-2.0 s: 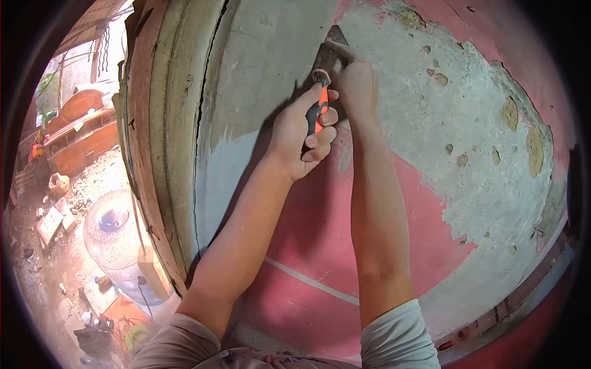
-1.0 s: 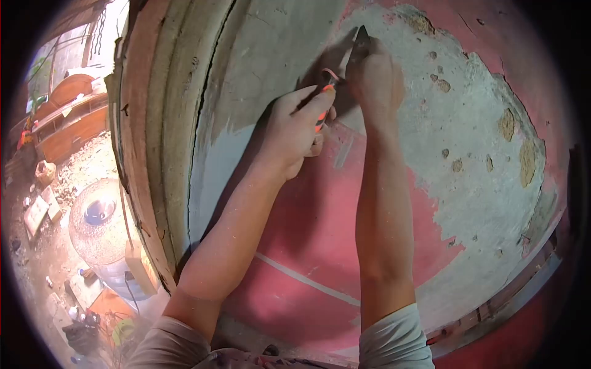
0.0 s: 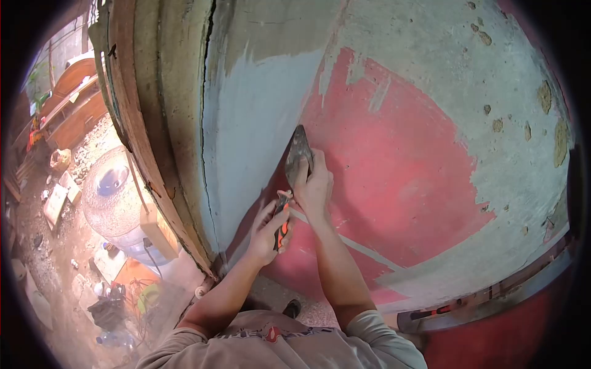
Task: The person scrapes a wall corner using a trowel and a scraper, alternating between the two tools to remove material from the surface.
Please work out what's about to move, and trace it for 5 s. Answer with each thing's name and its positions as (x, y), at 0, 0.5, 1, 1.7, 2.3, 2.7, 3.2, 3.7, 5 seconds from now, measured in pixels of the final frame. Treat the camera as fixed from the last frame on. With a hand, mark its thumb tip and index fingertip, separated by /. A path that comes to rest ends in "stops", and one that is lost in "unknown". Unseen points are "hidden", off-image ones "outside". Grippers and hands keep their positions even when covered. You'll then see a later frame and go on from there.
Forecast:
pointed trowel with orange and black handle: (291, 184) (294, 171) (288, 173) (295, 171) (297, 166) (297, 173) (296, 164) stops
left hand: (286, 210)/(291, 202) (286, 194)/(293, 202) (283, 199)/(288, 198) (290, 200)/(296, 194) (293, 193)/(301, 186) (290, 197)/(299, 190) (289, 191)/(298, 183) stops
right hand: (304, 158)/(308, 151) (310, 153)/(308, 130) (307, 154)/(299, 137) (313, 145)/(305, 127) (315, 140)/(306, 125) (313, 143)/(305, 126) (314, 138)/(306, 120) stops

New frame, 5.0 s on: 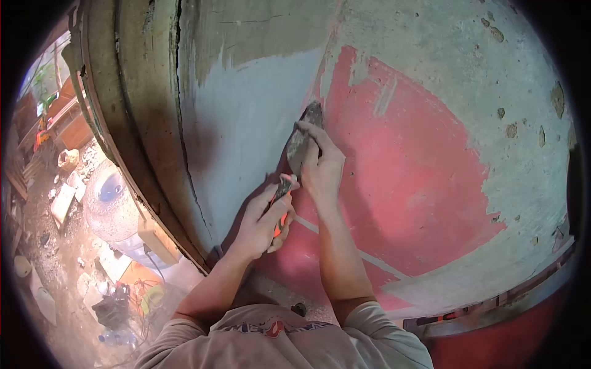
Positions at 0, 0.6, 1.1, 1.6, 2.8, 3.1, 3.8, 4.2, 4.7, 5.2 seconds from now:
pointed trowel with orange and black handle: (294, 169) (297, 167) (301, 145) (306, 141) (304, 153) (303, 158) (301, 162) (304, 166) (297, 159) (297, 152)
left hand: (287, 197)/(296, 189) (289, 194)/(301, 188) (295, 175)/(306, 168) (302, 170)/(312, 163) (298, 179)/(313, 176) (295, 183)/(310, 181) (295, 186)/(307, 183) (301, 190)/(311, 188) (293, 183)/(300, 179) (295, 178)/(305, 177)
right hand: (315, 140)/(305, 125) (315, 138)/(304, 129) (323, 115)/(311, 104) (327, 108)/(316, 94) (320, 120)/(311, 109) (318, 125)/(310, 112) (317, 130)/(308, 120) (321, 132)/(311, 121) (316, 126)/(308, 112) (320, 120)/(311, 105)

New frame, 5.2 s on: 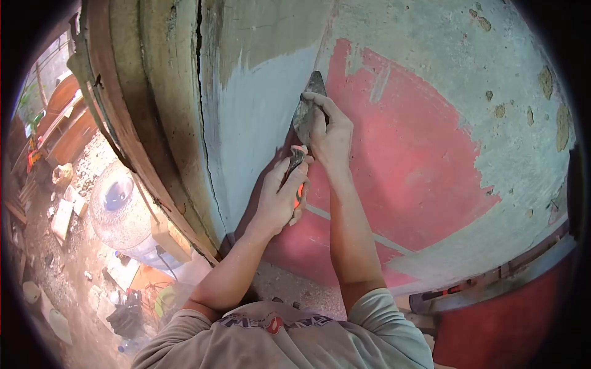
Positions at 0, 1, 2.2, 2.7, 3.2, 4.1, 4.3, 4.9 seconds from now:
pointed trowel with orange and black handle: (302, 141) (306, 139) (307, 178) (303, 188) (301, 173) (291, 170) (294, 159) (292, 163)
left hand: (303, 166)/(311, 164) (292, 164)/(315, 158) (288, 206)/(304, 208) (293, 210)/(302, 215) (289, 207)/(286, 183) (283, 216)/(287, 208) (283, 208)/(288, 200) (282, 211)/(285, 202)
right hand: (320, 110)/(311, 96) (327, 102)/(317, 89) (316, 173)/(338, 148) (306, 220)/(322, 196) (314, 143)/(322, 132) (307, 144)/(300, 131) (310, 134)/(302, 122) (309, 135)/(301, 124)

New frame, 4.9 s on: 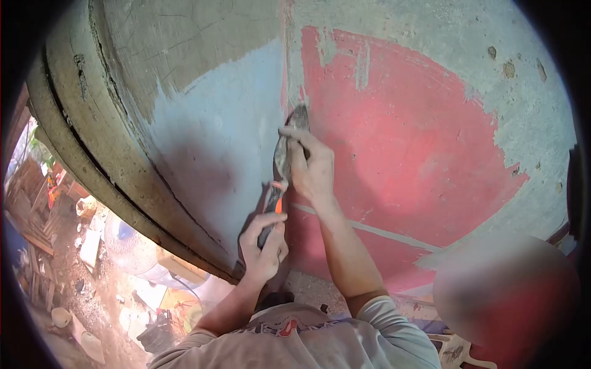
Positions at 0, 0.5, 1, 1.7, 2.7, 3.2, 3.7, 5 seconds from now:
pointed trowel with orange and black handle: (283, 174) (283, 162) (282, 173) (290, 183) (287, 179) (287, 181) (284, 158) (289, 168)
left hand: (278, 227)/(281, 217) (278, 217)/(282, 205) (280, 224)/(283, 213) (294, 235)/(294, 223) (290, 233)/(292, 221) (289, 234)/(291, 223) (283, 217)/(289, 206) (289, 219)/(293, 209)
right hand: (297, 141)/(287, 130) (298, 128)/(288, 115) (297, 138)/(288, 135) (300, 150)/(292, 146) (297, 146)/(286, 143) (301, 146)/(291, 143) (303, 122)/(291, 115) (305, 132)/(296, 116)

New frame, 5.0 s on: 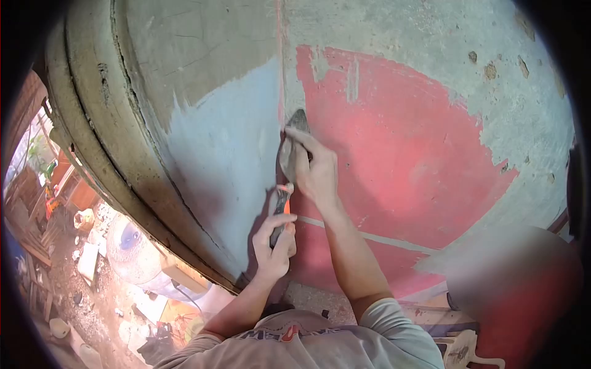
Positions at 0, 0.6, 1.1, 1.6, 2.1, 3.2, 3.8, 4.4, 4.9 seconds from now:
pointed trowel with orange and black handle: (288, 177) (286, 146) (285, 131) (282, 127) (285, 154) (292, 166) (288, 151) (287, 121) (291, 147)
left hand: (289, 226)/(292, 216) (284, 201)/(289, 189) (283, 185)/(287, 172) (282, 185)/(287, 174) (285, 204)/(290, 195) (290, 216)/(295, 207) (289, 205)/(295, 195) (287, 183)/(293, 169) (291, 201)/(295, 190)
right hand: (302, 143)/(293, 129) (301, 110)/(293, 92) (301, 98)/(291, 80) (302, 95)/(290, 76) (301, 121)/(289, 103) (308, 132)/(298, 115) (305, 114)/(296, 97) (305, 86)/(296, 69) (306, 113)/(298, 97)

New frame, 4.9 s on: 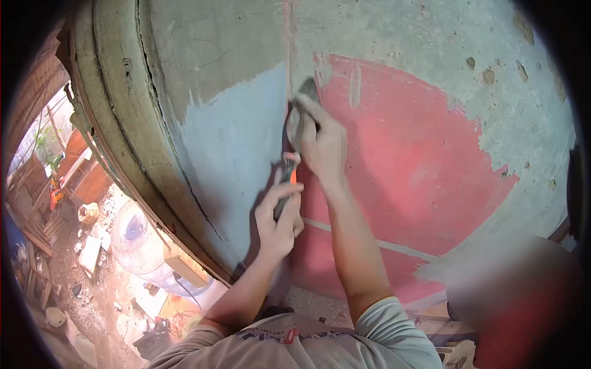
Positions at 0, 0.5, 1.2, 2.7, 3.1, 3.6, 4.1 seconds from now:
pointed trowel with orange and black handle: (295, 148) (293, 123) (302, 150) (301, 135) (306, 130) (308, 140) (315, 129)
left hand: (293, 198)/(298, 188) (288, 176)/(295, 167) (300, 202)/(306, 193) (297, 187)/(304, 177) (305, 184)/(311, 174) (302, 195)/(310, 186) (309, 186)/(317, 178)
right hand: (310, 116)/(303, 100) (311, 93)/(304, 76) (318, 118)/(311, 100) (320, 104)/(314, 85) (324, 96)/(318, 82) (328, 106)/(325, 87) (335, 94)/(330, 76)

